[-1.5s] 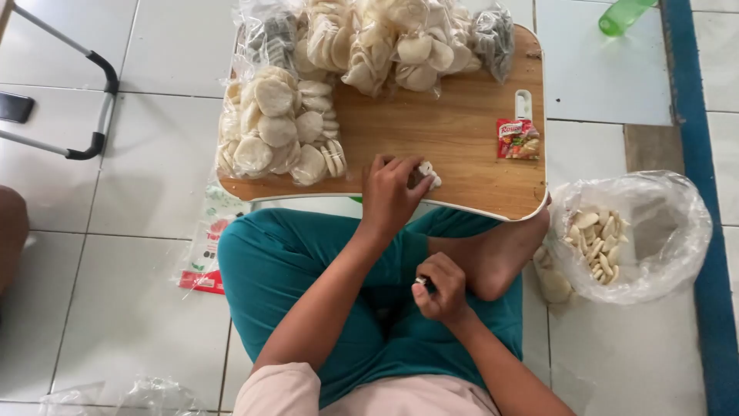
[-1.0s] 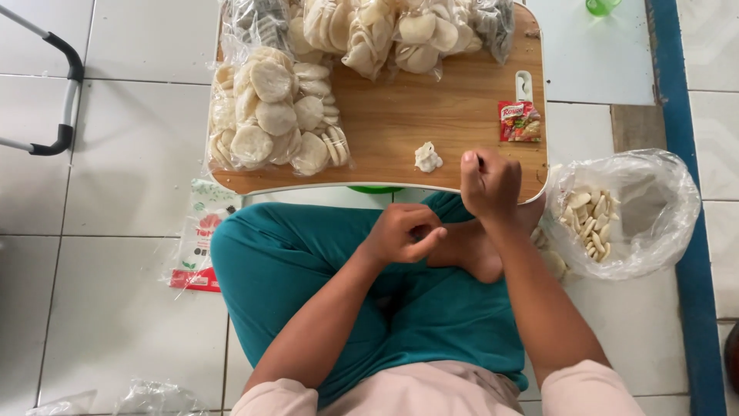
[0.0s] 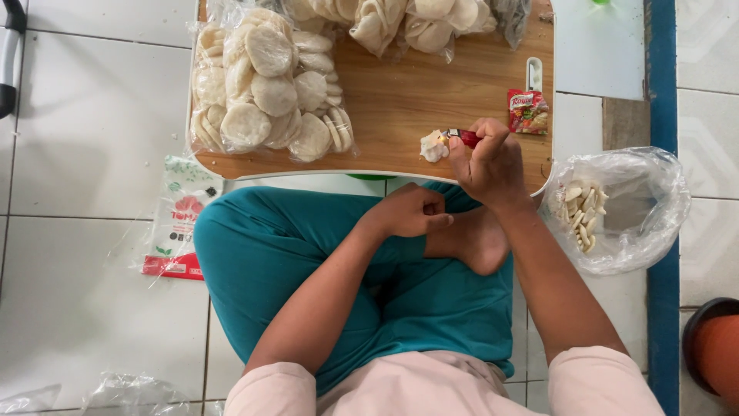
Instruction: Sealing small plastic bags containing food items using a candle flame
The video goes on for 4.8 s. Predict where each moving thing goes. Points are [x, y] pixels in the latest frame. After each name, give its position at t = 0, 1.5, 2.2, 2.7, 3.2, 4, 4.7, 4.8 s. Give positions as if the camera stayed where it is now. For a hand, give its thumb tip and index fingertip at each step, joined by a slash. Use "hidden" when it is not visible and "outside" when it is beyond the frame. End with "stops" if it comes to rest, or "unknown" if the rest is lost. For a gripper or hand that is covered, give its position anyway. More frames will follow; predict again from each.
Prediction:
white candle stub: [433, 146] [433, 146] [433, 146] [433, 146] [433, 146] [416, 155] [422, 169] [422, 169]
red lighter: [464, 136] [462, 136] [501, 177] [510, 192] [539, 218] [524, 220] [478, 168] [472, 168]
left hand: [451, 215]/[436, 225] [446, 214]/[440, 221] [448, 216]/[441, 221] [450, 222]/[441, 227] [463, 178]/[452, 155] [433, 165]/[422, 130] [478, 105]/[496, 138] [483, 107]/[498, 138]
right hand: [454, 138]/[477, 136] [453, 135]/[473, 133] [479, 174]/[505, 154] [494, 188]/[493, 177] [519, 213]/[521, 207] [508, 216]/[510, 212] [467, 166]/[472, 166] [461, 166]/[469, 166]

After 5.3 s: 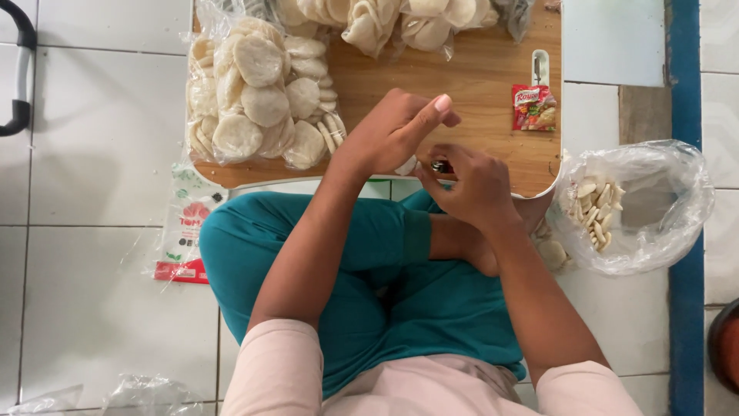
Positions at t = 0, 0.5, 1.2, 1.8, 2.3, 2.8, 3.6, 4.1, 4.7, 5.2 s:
red lighter: [442, 166] [434, 172] [442, 185] [451, 201] [429, 169] [417, 163] [417, 166] [449, 179] [439, 152] [439, 146]
left hand: [444, 97]/[455, 134] [420, 93]/[447, 123] [402, 226]/[409, 161] [427, 149]/[458, 126] [410, 112]/[449, 121] [414, 121]/[435, 117] [409, 123]/[431, 122] [381, 143]/[420, 117] [351, 135]/[395, 106] [418, 138]/[433, 121]
right hand: [420, 165]/[435, 157] [426, 173]/[426, 158] [393, 170]/[397, 158] [441, 179]/[454, 204] [419, 163]/[440, 149] [413, 164]/[440, 134] [412, 166]/[440, 139] [444, 177]/[468, 152] [439, 158]/[442, 137] [436, 139]/[437, 122]

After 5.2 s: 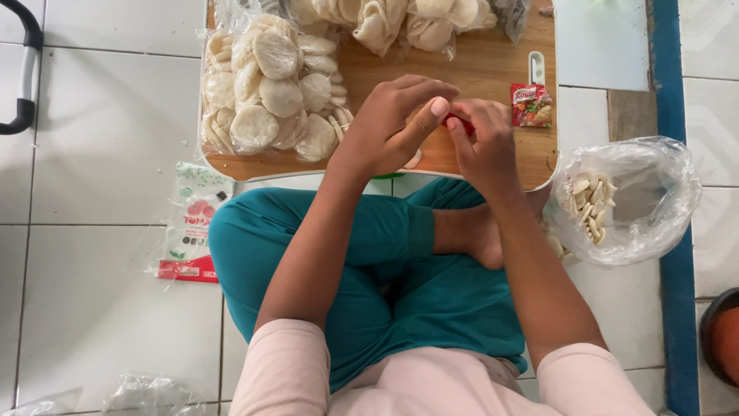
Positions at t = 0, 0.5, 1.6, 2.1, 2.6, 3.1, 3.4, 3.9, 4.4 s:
red lighter: [458, 122] [455, 121] [452, 231] [322, 330] [140, 254] [148, 212] stops
left hand: [444, 106]/[454, 96] [436, 102]/[447, 93] [425, 226]/[390, 245] [312, 286]/[317, 275] [135, 255]/[130, 251] [152, 228]/[125, 217] [204, 242]/[196, 233] [275, 229]/[275, 222] [274, 216]/[277, 214]
right hand: [452, 122]/[452, 106] [488, 124]/[498, 98] [466, 223]/[455, 221] [363, 309]/[350, 291] [428, 301]/[421, 289] [428, 284]/[423, 280] [454, 264]/[452, 256] [505, 12]/outside outside

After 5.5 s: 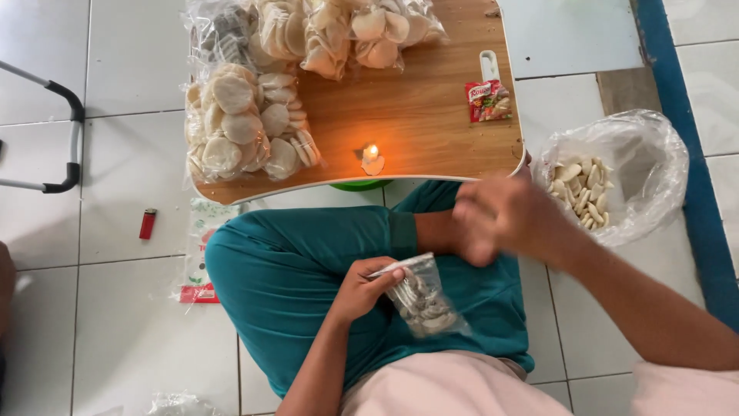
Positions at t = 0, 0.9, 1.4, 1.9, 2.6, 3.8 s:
small clear bag of grey crackers: [423, 299] [421, 306] [411, 276] [405, 288] [410, 297] [420, 301]
red Royco seasoning sachet: [488, 101] [418, 104] [415, 122] stops
left hand: [403, 275]/[406, 278] [410, 276]/[414, 267] [407, 279]/[399, 271] [388, 272]/[374, 263] [378, 288]/[402, 300] [413, 318]/[407, 315]
right hand: [462, 212]/[460, 198] [417, 119]/[415, 99] [410, 271]/[410, 233] [420, 277]/[427, 267] [442, 286]/[425, 287] [444, 318]/[455, 316]

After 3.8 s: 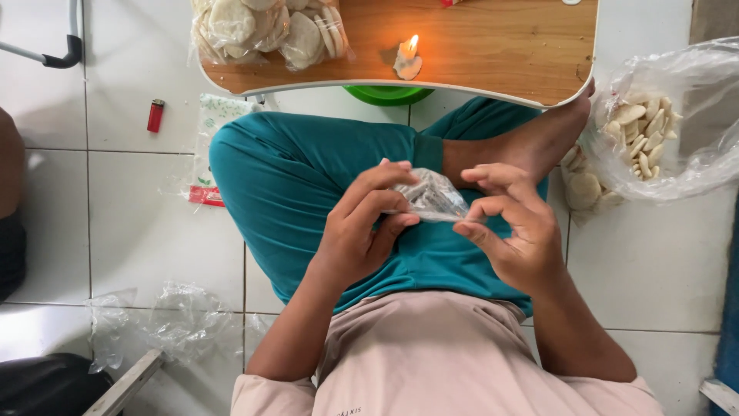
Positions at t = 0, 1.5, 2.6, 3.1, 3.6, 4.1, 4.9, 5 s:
small clear bag of grey crackers: [432, 196] [381, 70] [386, 74] [399, 71] [405, 63] [416, 57] [423, 58] [424, 59]
left hand: [420, 214]/[414, 209] [340, 62]/[350, 70] [338, 81]/[344, 95] [348, 75]/[352, 90] [356, 55]/[366, 71] [365, 55]/[368, 62] [377, 42]/[381, 50] [377, 44]/[381, 52]
right hand: [454, 219]/[466, 220] [413, 41]/[410, 48] [407, 38]/[408, 48] [421, 41]/[421, 46] [432, 38]/[431, 42] [449, 31]/[449, 35] [468, 34]/[468, 38] [468, 34]/[469, 37]

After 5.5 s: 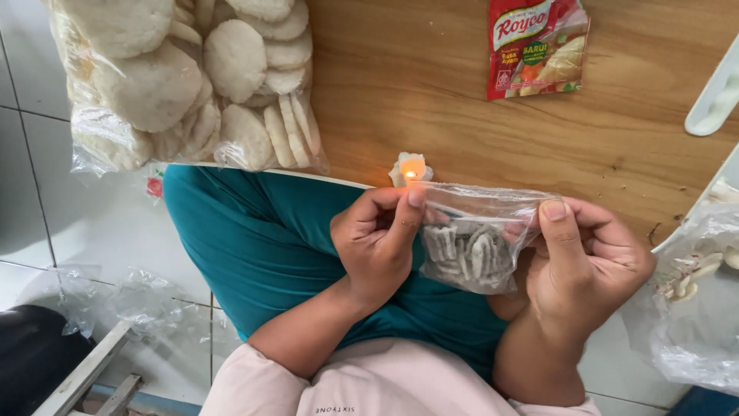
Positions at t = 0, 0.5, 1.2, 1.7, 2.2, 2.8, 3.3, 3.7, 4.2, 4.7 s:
small clear bag of grey crackers: [472, 243] [461, 244] [376, 236] [383, 235] [404, 231] [395, 324] [343, 415] [378, 344] [397, 258] [386, 212]
left hand: [419, 199]/[419, 204] [406, 201]/[406, 204] [310, 198]/[324, 212] [320, 190]/[331, 207] [344, 185]/[354, 204] [408, 243]/[413, 247] [334, 409]/[384, 365] [362, 325]/[374, 316] [363, 215]/[367, 213] [342, 172]/[344, 172]
right hand: [559, 210]/[555, 210] [549, 204]/[544, 205] [449, 172]/[449, 174] [453, 179]/[452, 179] [477, 182]/[473, 185] [430, 375]/[419, 351] [387, 412]/[387, 408] [401, 320]/[406, 320] [456, 220]/[466, 210] [446, 174]/[455, 169]

